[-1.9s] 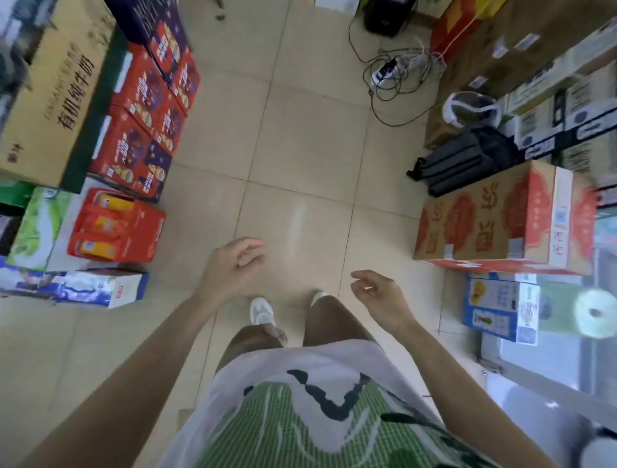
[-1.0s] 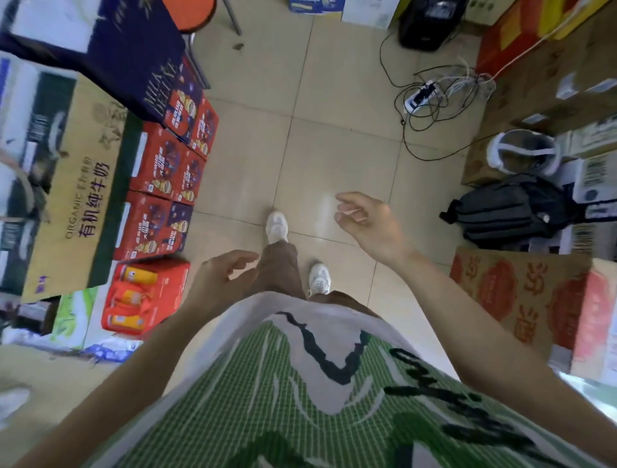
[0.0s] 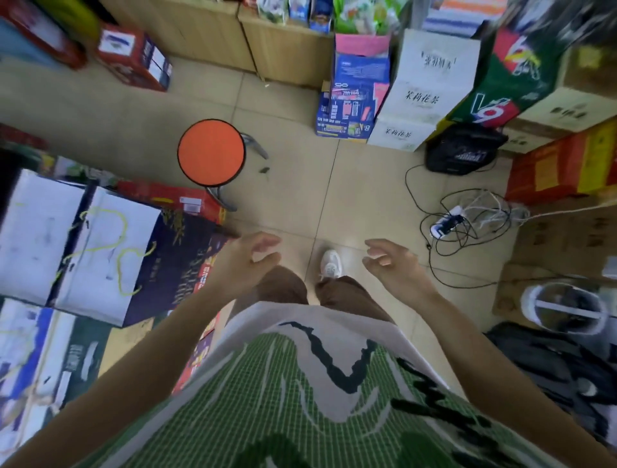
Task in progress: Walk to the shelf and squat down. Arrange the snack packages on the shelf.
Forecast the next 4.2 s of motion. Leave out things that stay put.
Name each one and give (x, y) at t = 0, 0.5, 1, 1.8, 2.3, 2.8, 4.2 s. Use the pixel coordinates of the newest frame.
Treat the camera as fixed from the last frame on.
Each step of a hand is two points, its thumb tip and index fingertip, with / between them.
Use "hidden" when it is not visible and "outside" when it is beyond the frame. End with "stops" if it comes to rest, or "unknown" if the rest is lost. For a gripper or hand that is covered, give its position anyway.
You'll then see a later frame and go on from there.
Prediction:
left hand: (278, 256)/(279, 243) (237, 128)/(236, 119) outside outside outside (228, 4)/outside outside
right hand: (365, 259)/(364, 243) (321, 104)/(322, 90) (317, 16)/(322, 11) outside outside (251, 18)/(265, 6) (268, 12)/(287, 5)

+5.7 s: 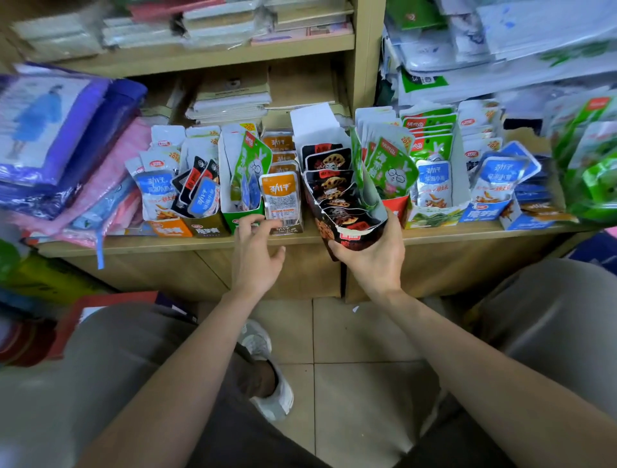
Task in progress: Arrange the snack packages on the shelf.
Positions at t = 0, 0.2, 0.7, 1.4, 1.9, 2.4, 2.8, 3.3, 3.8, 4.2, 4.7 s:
black snack display box with white lid flap: (339, 188) (333, 185) (330, 186) (332, 173) stops
brown display box of orange snack packets: (281, 181) (281, 193) (278, 191) (281, 217) (424, 208) outside outside outside outside (613, 271) (510, 223)
blue display box of white and blue snack packets: (490, 166) (490, 166) (490, 166) (490, 166) (490, 166) (490, 166) (490, 166) (493, 195) (487, 194) (486, 197) (396, 198)
bunch of orange and silver snack packets: (281, 200) (280, 211) (276, 210) (268, 252) (420, 242) (606, 236) outside outside outside (609, 306) (511, 253)
left hand: (283, 248)/(280, 225) (299, 247)/(266, 226) (297, 237)/(268, 222) (285, 297)/(244, 265) (429, 324)/(383, 245) (471, 243)/(474, 207) (482, 219)/(487, 201) (511, 267)/(473, 226) (517, 246)/(468, 223) (499, 264)/(454, 228) (405, 276)/(367, 240)
right hand: (330, 241)/(373, 209) (324, 244)/(369, 203) (351, 236)/(369, 213) (296, 268)/(307, 231) (432, 267)/(446, 223) outside outside outside outside outside (537, 273)/(520, 247)

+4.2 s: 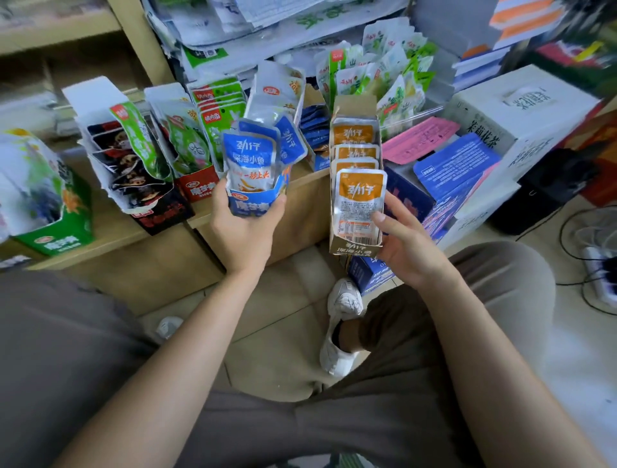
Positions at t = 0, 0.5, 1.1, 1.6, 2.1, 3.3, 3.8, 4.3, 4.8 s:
brown display box of orange snack packets: (356, 178) (296, 164) (286, 152) (276, 131) (274, 125) stops
blue display box of white and blue snack packets: (263, 147) (172, 168) (174, 178) (151, 177) (9, 211) (54, 205) (56, 185) (47, 179) (47, 179)
bunch of orange and silver snack packets: (359, 204) (304, 187) (292, 171) (283, 146) stops
left hand: (279, 197)/(240, 179) (204, 232)/(160, 212) (202, 236)/(159, 218) (190, 242)/(144, 224) (96, 279)/(30, 270) (132, 239)/(90, 240) (112, 228)/(45, 210) (106, 235)/(73, 228) (186, 221)/(148, 211)
right hand: (372, 216)/(368, 192) (315, 196)/(306, 181) (308, 185)/(319, 180) (286, 186)/(301, 161) (192, 228)/(183, 197) (175, 203)/(172, 195) (178, 206)/(170, 194) (211, 203)/(209, 177) (217, 200)/(213, 171)

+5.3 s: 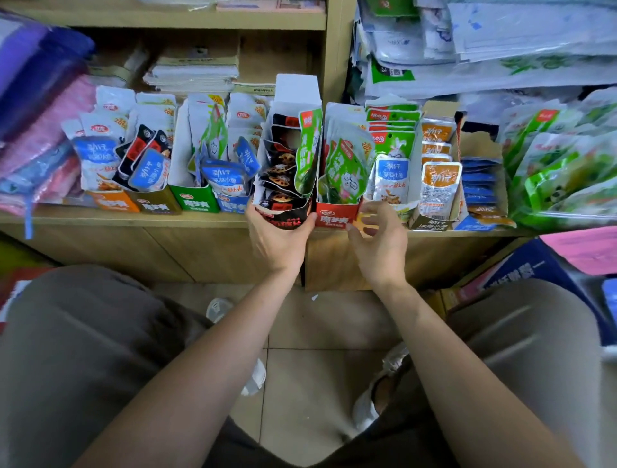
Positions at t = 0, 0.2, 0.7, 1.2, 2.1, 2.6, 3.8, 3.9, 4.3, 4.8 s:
black snack display box with white lid flap: (289, 162) (285, 171) (258, 152) (185, 121) (299, 119) (317, 165) (331, 150) stops
red display box of green and white snack packets: (344, 169) (344, 169) (338, 168) (317, 157) (295, 157) (282, 158) stops
left hand: (316, 212)/(263, 201) (310, 223)/(255, 209) (266, 216)/(216, 190) (198, 195)/(127, 159) (300, 195)/(247, 164) (332, 228)/(280, 203) (321, 228)/(341, 213) (328, 218)/(349, 202) (305, 214)/(291, 186) (304, 223)/(305, 189)
right hand: (349, 224)/(360, 211) (340, 226)/(361, 201) (321, 212)/(355, 184) (311, 192)/(331, 166) (369, 227)/(386, 193) (379, 236)/(389, 198) (384, 247)/(392, 201) (384, 247)/(393, 201) (400, 238)/(420, 194) (406, 238)/(406, 210)

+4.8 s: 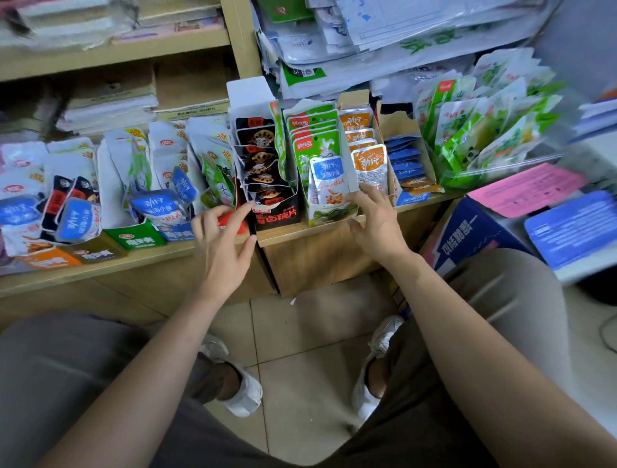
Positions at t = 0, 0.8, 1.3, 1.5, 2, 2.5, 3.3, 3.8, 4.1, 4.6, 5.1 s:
orange and white snack packet: (420, 185) (420, 185) (420, 185) (420, 185) (420, 185) (415, 185) (408, 184) (419, 169) (412, 182) (422, 170) (479, 158)
bunch of orange and silver snack packets: (370, 168) (370, 168) (370, 168) (370, 168) (370, 168) (370, 168) (372, 178) (370, 165) (365, 142) (367, 163) (372, 184)
left hand: (252, 234)/(244, 202) (260, 243)/(247, 208) (228, 259)/(232, 238) (198, 252)/(199, 228) (205, 259)/(203, 216) (280, 224)/(284, 205) (378, 167)/(378, 155) (371, 142)/(367, 128) (362, 116)/(359, 107) (365, 142)/(364, 124) (391, 171)/(401, 133)
right hand: (352, 225)/(345, 199) (403, 238)/(409, 217) (293, 234)/(293, 230) (252, 224)/(244, 190) (236, 218)/(221, 185) (350, 195)/(344, 183) (420, 187)/(416, 183) (443, 165)/(439, 175) (428, 183)/(422, 184) (443, 165)/(440, 175) (511, 161)/(503, 165)

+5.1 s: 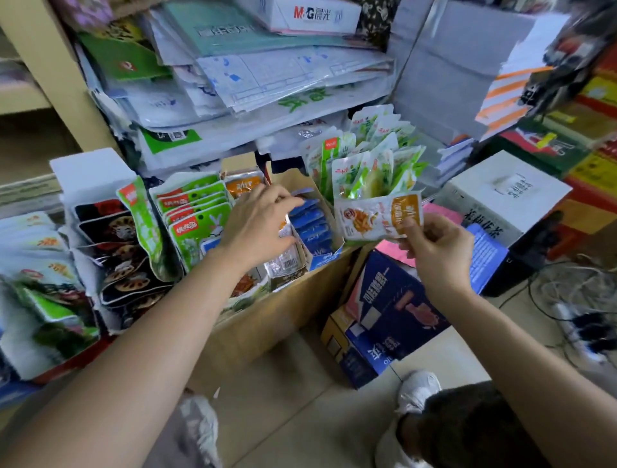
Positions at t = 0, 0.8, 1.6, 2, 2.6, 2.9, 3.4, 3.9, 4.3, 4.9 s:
orange and white snack packet: (380, 216) (332, 209) (287, 249) (289, 247) (273, 240) stops
bunch of orange and silver snack packets: (281, 253) (256, 194) (269, 225) (261, 226) (256, 208) (255, 209) (255, 202) (255, 202) (255, 202) hidden
bunch of blue and white snack packets: (239, 278) (239, 278) (239, 278) (239, 278) (239, 278) (239, 278) (239, 278) (231, 270) (226, 244) (298, 188)
left hand: (297, 237)/(299, 196) (256, 189)/(248, 168) (263, 226)/(278, 219) (265, 243)/(273, 224) (255, 200)/(259, 190) (242, 202)/(253, 186) (237, 266)/(221, 228) (231, 266)/(228, 241) (217, 235)/(218, 226) (259, 208)/(243, 180)
right hand: (409, 218)/(404, 223) (358, 203)/(357, 204) (292, 250)/(285, 200) (292, 249)/(289, 211) (279, 275)/(274, 219) (276, 253)/(277, 210) (255, 266)/(253, 223) (255, 269)/(255, 226) (251, 264)/(254, 228) (319, 194)/(320, 177)

